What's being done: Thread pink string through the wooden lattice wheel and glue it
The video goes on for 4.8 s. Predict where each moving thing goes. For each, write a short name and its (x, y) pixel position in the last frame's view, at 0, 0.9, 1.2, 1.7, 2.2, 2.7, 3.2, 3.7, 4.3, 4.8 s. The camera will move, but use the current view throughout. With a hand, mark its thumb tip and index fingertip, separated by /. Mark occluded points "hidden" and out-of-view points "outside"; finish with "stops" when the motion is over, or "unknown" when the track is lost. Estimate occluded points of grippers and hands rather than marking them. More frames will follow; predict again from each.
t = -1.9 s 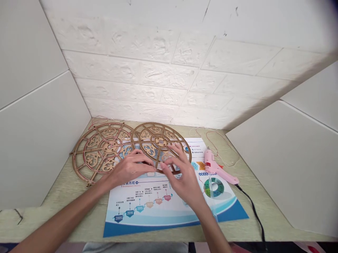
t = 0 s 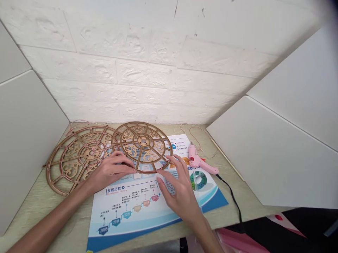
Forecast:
pink string: hidden (192, 204) (190, 202) (187, 196) (176, 198) (171, 199) (169, 204) (169, 205) (165, 202) (155, 198)
left hand: (131, 170)/(135, 174) (130, 170)/(134, 173) (130, 170)/(134, 173) (130, 171)/(133, 175) (123, 172)/(123, 169) (124, 175)/(125, 167) (129, 182)/(132, 165) (136, 176)/(136, 169) (143, 173)/(138, 167) (138, 170)/(127, 168)
right hand: (162, 176)/(157, 172) (170, 167)/(166, 156) (170, 166)/(166, 161) (174, 158)/(170, 157) (167, 165)/(163, 159) (165, 171)/(159, 160) (163, 173)/(155, 164) (163, 171)/(155, 163) (150, 164)/(146, 162) (135, 163)/(134, 165)

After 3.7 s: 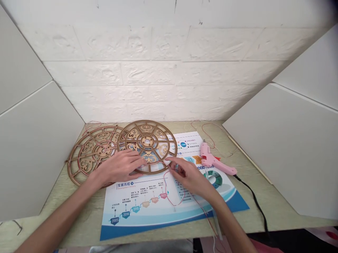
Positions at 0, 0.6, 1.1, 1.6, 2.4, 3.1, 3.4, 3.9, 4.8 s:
pink string: (177, 203) (171, 199) (162, 194) (158, 191) (154, 191) (155, 194) hidden hidden hidden
left hand: (144, 173)/(143, 166) (149, 169)/(144, 164) (144, 167)/(134, 165) (145, 166)/(134, 162) (139, 169)/(135, 169) (138, 166)/(132, 170) (136, 167)/(132, 170) (135, 164)/(131, 168) (137, 167)/(133, 168)
right hand: (170, 168)/(163, 161) (156, 161)/(153, 160) (142, 160)/(142, 162) (141, 162)/(144, 166) (142, 165)/(147, 172) (142, 167)/(148, 173) (142, 168)/(145, 172) (140, 170)/(133, 172) (142, 170)/(132, 170)

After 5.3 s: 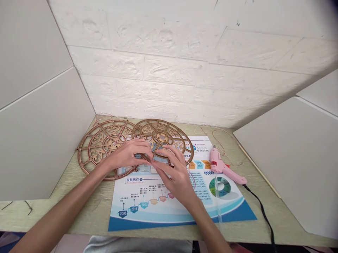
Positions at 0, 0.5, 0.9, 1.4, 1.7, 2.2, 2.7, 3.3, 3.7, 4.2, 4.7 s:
pink string: hidden (168, 185) (182, 197) (182, 199) (181, 198) (179, 198) (178, 199) (176, 199) (176, 196) stops
left hand: (153, 165)/(151, 162) (153, 166)/(149, 164) (153, 165)/(149, 164) (153, 164)/(150, 163) (152, 163)/(155, 164) (150, 161)/(161, 167) (152, 166)/(165, 171) (157, 167)/(157, 161) (160, 168)/(167, 163) (164, 170)/(169, 170) (163, 169)/(171, 168)
right hand: (157, 163)/(151, 164) (165, 166)/(166, 157) (173, 161)/(176, 165) (175, 165)/(179, 172) (175, 163)/(181, 169) (174, 161)/(177, 168) (169, 163)/(170, 167) (170, 161)/(170, 168) (169, 161)/(170, 168) (175, 156)/(172, 163) (178, 162)/(175, 165)

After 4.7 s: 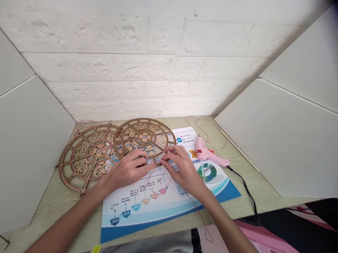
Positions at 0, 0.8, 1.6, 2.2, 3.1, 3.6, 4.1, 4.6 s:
pink string: (165, 192) (165, 192) (164, 196) (164, 196) (166, 196) (167, 196) (165, 196) (177, 187)
right hand: (163, 159)/(161, 162) (162, 164)/(158, 167) (166, 170)/(156, 169) (164, 167)/(156, 168) (164, 166)/(158, 171) (162, 166)/(157, 167) (170, 176)/(172, 175) (170, 156)/(171, 161)

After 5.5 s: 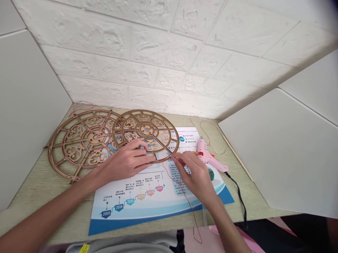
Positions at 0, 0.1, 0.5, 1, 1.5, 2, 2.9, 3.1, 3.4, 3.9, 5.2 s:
right hand: (176, 158)/(171, 159) (177, 159)/(171, 159) (176, 162)/(171, 162) (176, 162)/(168, 159) (176, 160)/(170, 157) (173, 161)/(165, 161) (170, 158)/(169, 155) (171, 157)/(170, 155) (172, 157)/(171, 154) (172, 150)/(171, 155) (169, 156)/(184, 168)

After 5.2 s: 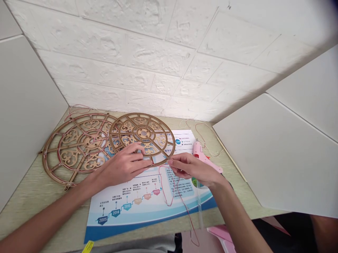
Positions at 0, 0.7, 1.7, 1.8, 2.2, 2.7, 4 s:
pink string: (176, 187) (173, 182) (174, 181) (174, 181) (173, 183) (174, 181) (173, 179)
right hand: (165, 160)/(180, 171) (166, 156)/(175, 166) (170, 151)/(174, 157) (169, 154)/(179, 164) (167, 159)/(173, 168) (168, 154)/(169, 160) (167, 156)/(167, 157)

